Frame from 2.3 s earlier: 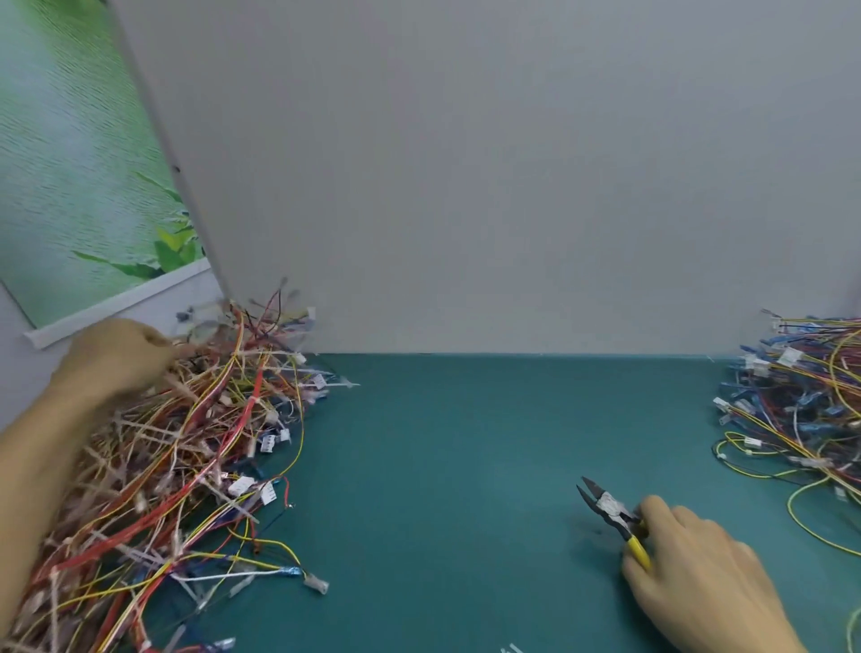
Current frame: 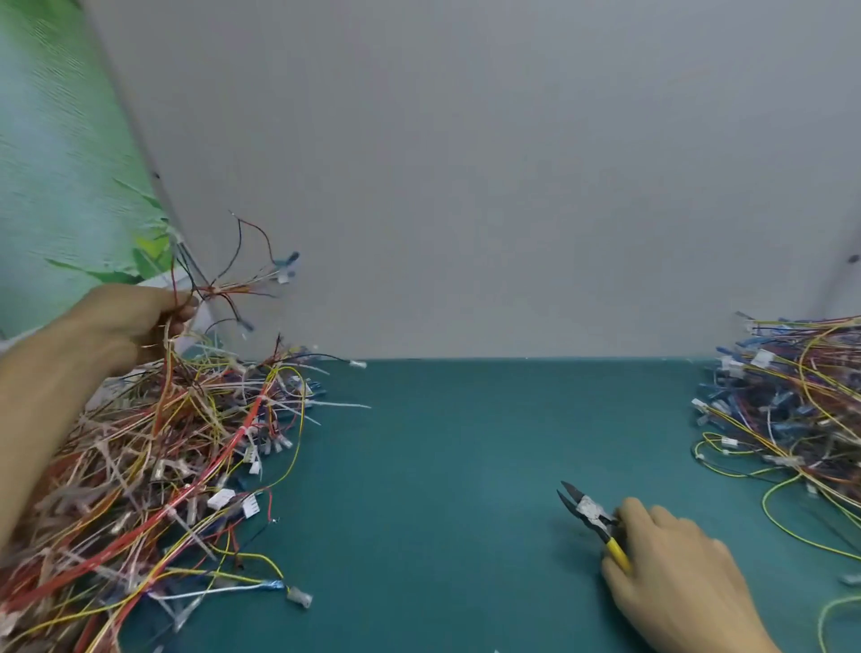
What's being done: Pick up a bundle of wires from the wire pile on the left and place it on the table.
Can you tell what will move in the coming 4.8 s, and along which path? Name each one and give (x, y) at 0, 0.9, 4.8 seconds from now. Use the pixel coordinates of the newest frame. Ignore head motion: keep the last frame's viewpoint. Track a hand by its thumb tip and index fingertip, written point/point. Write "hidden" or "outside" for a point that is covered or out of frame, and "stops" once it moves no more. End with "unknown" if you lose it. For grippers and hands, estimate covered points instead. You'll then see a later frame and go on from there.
yellow-handled cutting pliers: (604, 530) (637, 483) (797, 261)
red and yellow wire bundle: hidden (435, 347) (528, 342)
right hand: (594, 529)/(613, 525) (580, 468)/(598, 510) (694, 257)/(688, 262)

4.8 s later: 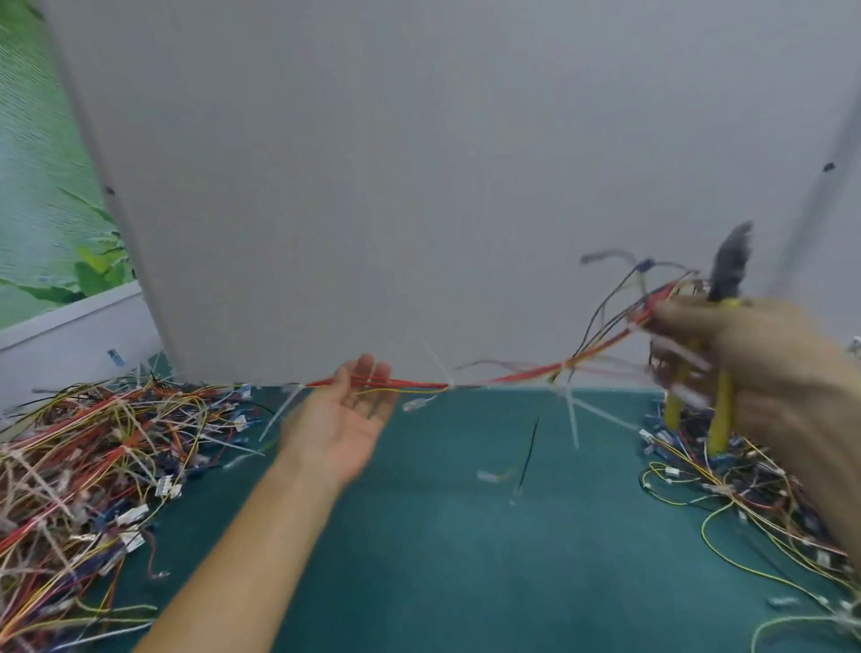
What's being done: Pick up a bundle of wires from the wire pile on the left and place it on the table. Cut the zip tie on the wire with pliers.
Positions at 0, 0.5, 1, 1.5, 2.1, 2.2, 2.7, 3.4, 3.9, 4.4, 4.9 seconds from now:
yellow-handled cutting pliers: (724, 316) (620, 479) (671, 480) (479, 457) (657, 486) (652, 490) (604, 496) (621, 488) (585, 498) (591, 500) (670, 524)
red and yellow wire bundle: (491, 380) (475, 528) (501, 589) (484, 597) (492, 608) (493, 610) (481, 629) (477, 618) (471, 642) stops
white zip tie tail: hidden hidden hidden hidden (628, 532) (626, 530) (601, 544) (615, 515) (589, 545) (598, 551) (605, 555)
white zip tie tail: hidden (520, 593) outside outside outside outside outside outside outside stops
white zip tie tail: hidden (427, 468) (449, 531) (451, 537) (442, 554) (441, 554) (434, 560) (424, 548) (423, 568) stops
white zip tie tail: hidden hidden (319, 470) (330, 459) (356, 453) (358, 452) (365, 459) (354, 450) (365, 456) (371, 449) (355, 459)
left hand: (351, 365)/(364, 358) (340, 441)/(342, 439) (377, 491)/(379, 478) (370, 473)/(384, 475) (383, 488)/(397, 479) (384, 489)/(397, 476) (390, 493)/(400, 472) (384, 484)/(389, 465) (392, 488)/(401, 469) (386, 493)/(396, 487) (362, 504)/(355, 506)
right hand: (639, 307)/(634, 312) (601, 519)/(613, 529) (657, 487)/(681, 473) (482, 465)/(485, 462) (621, 493)/(638, 511) (619, 492)/(636, 513) (570, 506)/(589, 523) (573, 485)/(606, 526) (554, 508)/(581, 520) (545, 506)/(579, 522) (612, 540)/(639, 507)

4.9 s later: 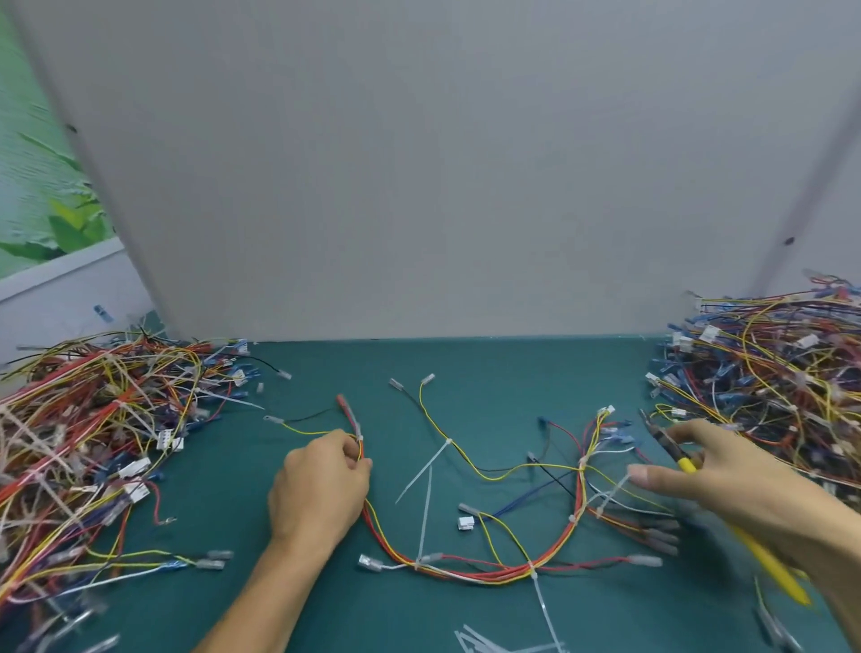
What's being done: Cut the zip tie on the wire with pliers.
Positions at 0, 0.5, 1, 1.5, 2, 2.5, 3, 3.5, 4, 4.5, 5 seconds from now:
yellow-handled cutting pliers: (682, 459) (697, 450) (629, 456) (618, 495) (632, 502) (626, 502) (626, 503) (620, 509) (614, 509) (662, 491) (665, 551)
red and yellow wire bundle: (478, 576) (488, 577) (530, 565) (492, 601) (493, 594) (494, 591) (493, 591) (493, 591) (492, 590) (486, 589) (500, 588)
white zip tie tail: hidden hidden hidden (552, 469) (550, 461) (552, 460) (552, 459) (552, 462) (551, 461) (513, 405) (561, 477)
white zip tie tail: (612, 493) (616, 492) (608, 494) (605, 513) (608, 510) (608, 506) (606, 508) (603, 507) (601, 501) (606, 500) (599, 499)
white zip tie tail: (546, 613) (549, 610) (538, 594) (534, 637) (534, 626) (534, 621) stops
white zip tie tail: (426, 513) (452, 503) stops
white zip tie tail: (356, 407) (336, 419) stops
left hand: (366, 451)/(359, 454) (466, 414)/(458, 419) (587, 448)/(588, 454) (559, 473)/(566, 473) (557, 464)/(572, 470) (562, 462)/(574, 468) (563, 465)/(573, 473) (569, 468)/(572, 475) (566, 465)/(569, 475) (522, 415)/(550, 428) (598, 509)/(610, 488)
right hand: (623, 476)/(648, 445) (651, 456)/(652, 447) (584, 447)/(631, 455) (619, 518)/(614, 506) (651, 515)/(646, 495) (647, 508)/(636, 488) (649, 511)/(641, 492) (646, 511)/(641, 504) (633, 511)/(636, 507) (673, 501)/(660, 475) (693, 563)/(687, 546)

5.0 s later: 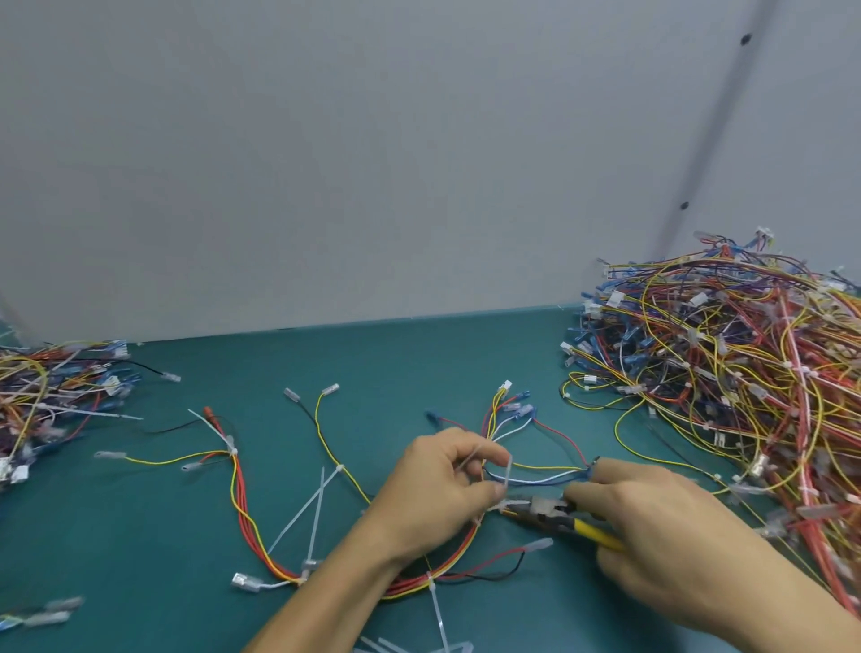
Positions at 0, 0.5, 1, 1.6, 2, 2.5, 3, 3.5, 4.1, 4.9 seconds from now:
yellow-handled cutting pliers: (569, 522) (562, 527) (562, 526) (561, 512) (543, 534) (543, 535) (534, 532) (531, 532) (548, 512) (510, 520)
red and yellow wire bundle: (404, 587) (400, 586) (398, 588) (381, 593) (381, 593) (381, 593) (399, 588) (397, 590) (384, 592) (448, 561)
white zip tie tail: (507, 477) (505, 470) (504, 469) (430, 411) (422, 426) (424, 460) (440, 469) (446, 472) hidden hidden
white zip tie tail: hidden hidden hidden hidden hidden hidden (457, 479) (460, 478) (397, 420) hidden
left hand: (505, 488)/(514, 465) (511, 472)/(511, 481) (507, 473)/(509, 479) (440, 427)/(436, 423) (424, 420)/(428, 439) (488, 494)/(467, 473) (468, 468)/(463, 496) (479, 481)/(459, 510) (414, 427)/(421, 460) (450, 618)/(444, 584)
right hand: (594, 531)/(589, 514) (581, 528)/(581, 517) (583, 529)/(584, 518) (566, 515)/(566, 490) (573, 580)/(576, 553) (556, 539)/(544, 506) (568, 583)/(565, 556) (593, 604)/(577, 565) (559, 510)/(560, 506) (534, 544)/(507, 495)

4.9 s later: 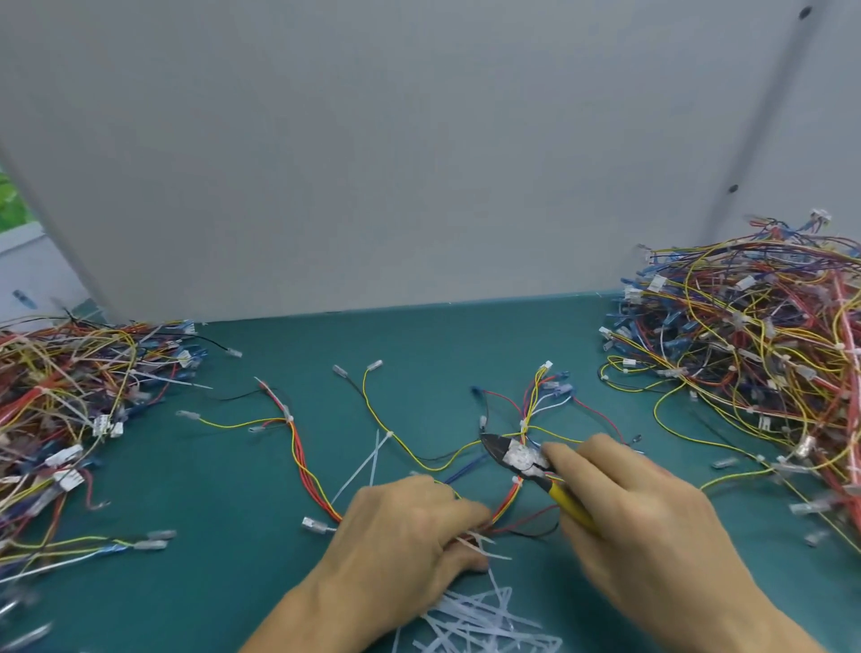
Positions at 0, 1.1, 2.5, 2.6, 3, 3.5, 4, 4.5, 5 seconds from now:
yellow-handled cutting pliers: (550, 483) (542, 523) (529, 537) (529, 536) (523, 534) (534, 510) (541, 508) (443, 510) (440, 518)
red and yellow wire bundle: (491, 518) (449, 532) (436, 545) (435, 545) (424, 539) (424, 539) (424, 539) (421, 533) (414, 528)
white zip tie tail: (487, 565) (451, 478) (457, 486) (457, 486) (423, 458) hidden hidden hidden hidden
white zip tie tail: (374, 459) (374, 459) (374, 459) (374, 459) (374, 459) (374, 459) (374, 459) (370, 489) (364, 486)
left hand: (494, 565)/(488, 537) (472, 494)/(456, 510) (471, 495)/(454, 521) (472, 495)/(453, 522) (442, 463)/(433, 493) (480, 626)/(474, 565) (380, 460)/(397, 461) (384, 482)/(389, 473) (377, 477)/(375, 476)
right hand: (573, 506)/(548, 459) (584, 566)/(563, 535) (587, 566)/(563, 545) (588, 574)/(566, 550) (586, 585)/(566, 556) (551, 509)/(542, 501) (547, 512)/(532, 490) (457, 510)/(469, 503) (462, 522)/(469, 510)

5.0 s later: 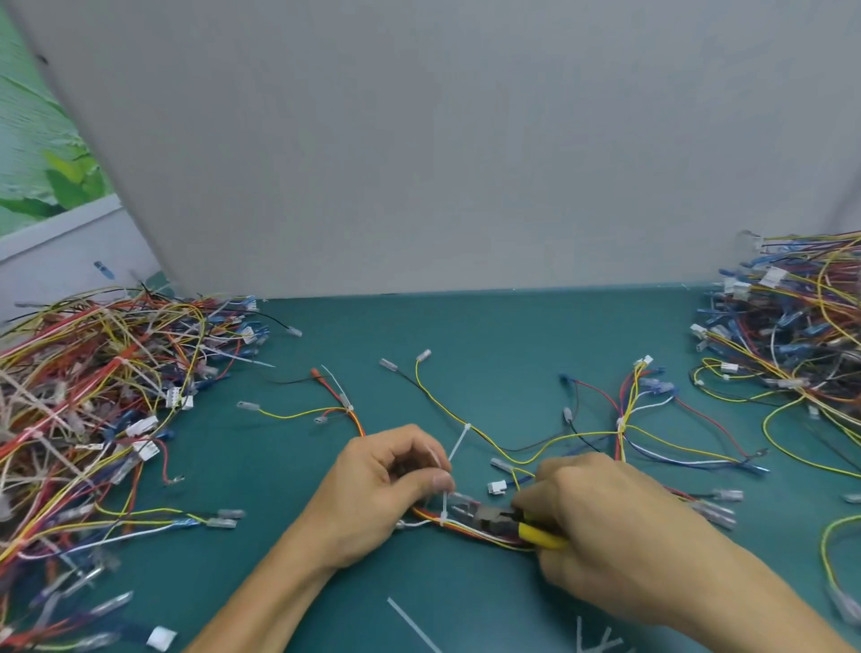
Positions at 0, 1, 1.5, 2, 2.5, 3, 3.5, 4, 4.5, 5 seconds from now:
yellow-handled cutting pliers: (518, 529) (501, 528) (502, 531) (548, 554) (526, 495) (426, 449) (412, 461) (412, 462) (410, 463) (404, 460)
red and yellow wire bundle: (491, 539) (485, 540) (486, 542) (523, 570) (531, 570) (539, 595) (528, 592) stops
white zip tie tail: (445, 493) (439, 487) (438, 485) (260, 351) (345, 399) hidden hidden hidden hidden hidden
white zip tie tail: (336, 386) (336, 386) (336, 386) (336, 386) (357, 408) (369, 405) stops
left hand: (450, 479)/(447, 477) (451, 482)/(449, 478) (450, 476)/(446, 473) (281, 362)/(283, 355) (358, 406)/(366, 403) (375, 417)/(373, 428) stops
right hand: (544, 537)/(551, 525) (527, 531)/(532, 521) (528, 527)/(523, 524) (590, 550)/(597, 546) (532, 507)/(539, 505) (450, 449)/(447, 446) (438, 466)/(441, 462) (436, 462)/(436, 457) (432, 464)/(437, 459) (426, 454)/(431, 455)

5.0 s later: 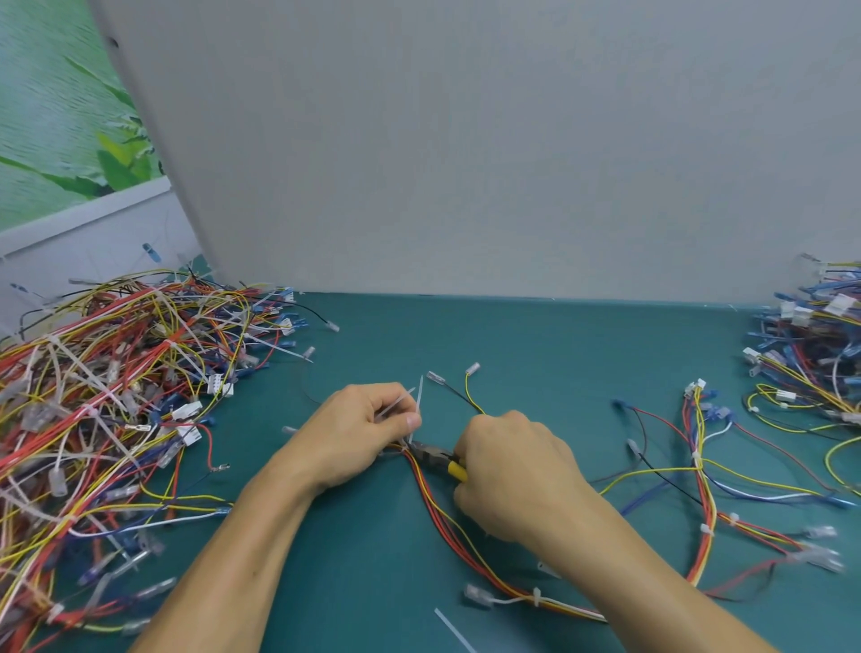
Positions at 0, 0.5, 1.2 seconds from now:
yellow-handled cutting pliers: (451, 466) (448, 463) (559, 457)
red and yellow wire bundle: (579, 611) (572, 610) (596, 614)
white zip tie tail: (417, 405) (414, 394) (474, 388)
left hand: (416, 416)/(411, 429) (414, 399)/(401, 419) (459, 433)/(470, 417)
right hand: (472, 462)/(480, 464) (474, 452)/(478, 457) (559, 459)/(558, 443)

